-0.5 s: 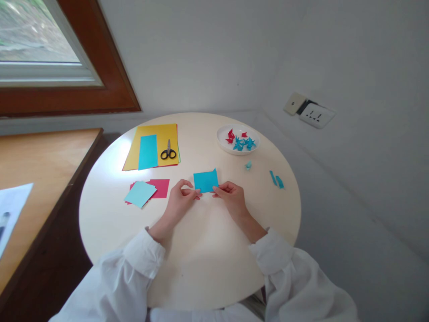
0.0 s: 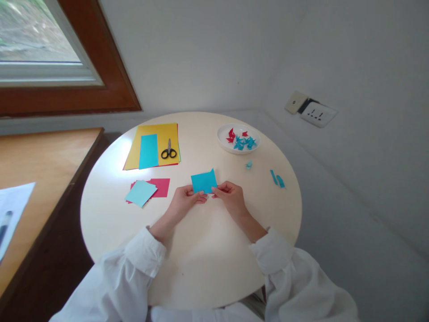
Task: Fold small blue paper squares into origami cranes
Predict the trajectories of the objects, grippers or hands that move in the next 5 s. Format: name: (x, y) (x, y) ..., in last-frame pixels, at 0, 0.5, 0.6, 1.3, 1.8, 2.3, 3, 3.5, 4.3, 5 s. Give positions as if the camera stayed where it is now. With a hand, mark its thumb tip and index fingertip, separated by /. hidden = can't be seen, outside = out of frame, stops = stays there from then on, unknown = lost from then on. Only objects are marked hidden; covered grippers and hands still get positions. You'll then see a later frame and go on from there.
right hand: (211, 187)/(216, 191) (211, 188)/(217, 191) (211, 188)/(216, 191) (210, 189)/(215, 192) (208, 191)/(216, 181) (210, 189)/(215, 178) (207, 191)/(212, 179) (207, 191)/(210, 183) stops

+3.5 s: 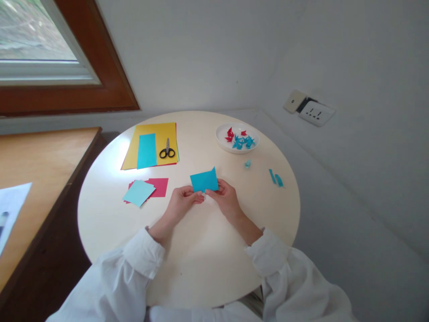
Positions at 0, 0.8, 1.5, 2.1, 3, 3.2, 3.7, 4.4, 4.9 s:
left hand: (206, 192)/(203, 195) (204, 194)/(203, 194) (203, 193)/(201, 196) (200, 187)/(200, 192) (198, 187)/(195, 193) (198, 187)/(193, 193) (199, 188)/(197, 194) (200, 189)/(201, 192) (204, 194)/(205, 194)
right hand: (205, 191)/(209, 182) (206, 190)/(207, 183) (205, 191)/(208, 183) (208, 188)/(209, 182) (207, 189)/(211, 177) (211, 188)/(215, 175) (207, 187)/(212, 176) (208, 187)/(213, 177) (202, 194)/(207, 182)

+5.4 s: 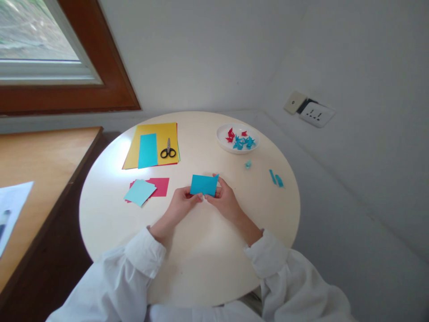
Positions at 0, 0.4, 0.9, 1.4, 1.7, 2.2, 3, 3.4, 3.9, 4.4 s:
small blue paper: (204, 185) (190, 176) (202, 189) (204, 196) (205, 200) (209, 191) (209, 194) (208, 200) (208, 202) (206, 206)
left hand: (206, 194)/(205, 197) (195, 187)/(193, 191) (197, 189)/(195, 190) (200, 193)/(201, 193) (201, 193)/(201, 196) (199, 188)/(198, 188) (201, 193)/(199, 196) (201, 194)/(201, 194) (199, 193)/(197, 196) (200, 195)/(200, 200)
right hand: (203, 196)/(210, 176) (217, 189)/(224, 169) (211, 191)/(208, 192) (209, 193)/(208, 194) (210, 191)/(208, 193) (216, 186)/(215, 187) (212, 192)/(211, 191) (207, 196)/(207, 198) (210, 191)/(212, 195) (207, 192)/(205, 194)

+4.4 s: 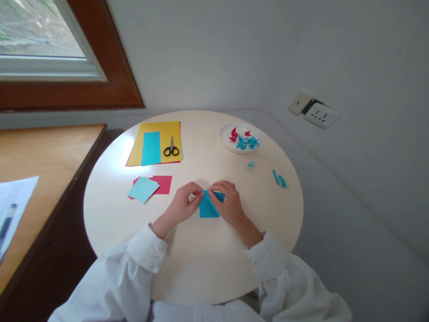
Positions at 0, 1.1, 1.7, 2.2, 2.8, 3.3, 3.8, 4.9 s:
small blue paper: (209, 205) (206, 205) (208, 205) (211, 202) (208, 202) (207, 200) (206, 203) (202, 192)
left hand: (203, 193)/(203, 198) (202, 191)/(203, 192) (198, 195)/(200, 197) (190, 192)/(192, 193) (202, 191)/(201, 195) (199, 191)/(201, 195) (199, 191)/(200, 194) (203, 190)/(200, 193)
right hand: (210, 190)/(209, 193) (211, 192)/(209, 195) (212, 191)/(211, 195) (221, 187)/(218, 190) (213, 191)/(210, 191) (224, 188)/(221, 191) (213, 193)/(212, 195) (211, 198)/(210, 193)

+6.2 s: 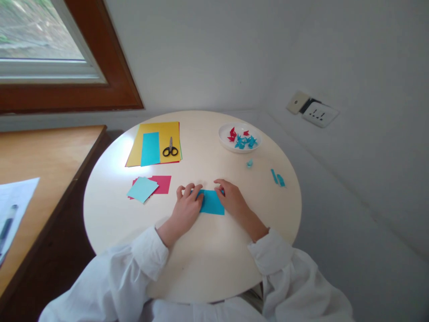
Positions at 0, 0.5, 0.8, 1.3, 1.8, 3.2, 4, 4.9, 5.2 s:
small blue paper: (206, 201) (205, 200) (205, 201) (206, 201) (203, 201) (201, 200) (195, 201) (205, 198) (208, 197)
small blue paper square: hidden hidden hidden hidden (217, 203) (227, 192) (200, 166) stops
left hand: (198, 200)/(205, 198) (196, 202)/(207, 191) (194, 205)/(207, 191) (202, 205)/(207, 190) (206, 207)/(208, 191) (206, 208)/(208, 190) (179, 188)/(184, 186) (193, 205)/(204, 201) (202, 208)/(205, 202)
right hand: (219, 188)/(212, 183) (219, 188)/(213, 185) (219, 188)/(213, 186) (220, 189)/(218, 182) (224, 194)/(220, 184) (233, 191)/(231, 181) (209, 173)/(206, 168) (217, 202)/(210, 205) (220, 201)/(216, 203)

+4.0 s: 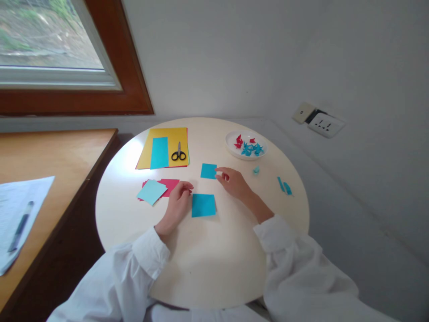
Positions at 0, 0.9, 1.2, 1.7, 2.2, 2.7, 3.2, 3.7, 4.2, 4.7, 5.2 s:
small blue paper: (203, 205) (213, 203) (215, 202) (215, 201) stops
left hand: (187, 192)/(192, 190) (200, 209)/(211, 205) (210, 213)/(212, 206) (210, 207)/(211, 210) (207, 204)/(210, 202) (207, 204)/(209, 202) (206, 204)/(210, 200) (207, 203)/(209, 200) (207, 203)/(208, 201) (208, 204)/(215, 198) (223, 222)/(218, 202)
right hand: (217, 178)/(213, 173) (224, 207)/(217, 209) (227, 206)/(223, 208) (221, 205)/(221, 208) (219, 197)/(221, 203) (218, 196)/(221, 202) (218, 194)/(221, 201) (218, 195)/(221, 201) (218, 195)/(221, 200) (218, 195)/(221, 200) (217, 195)/(220, 196)

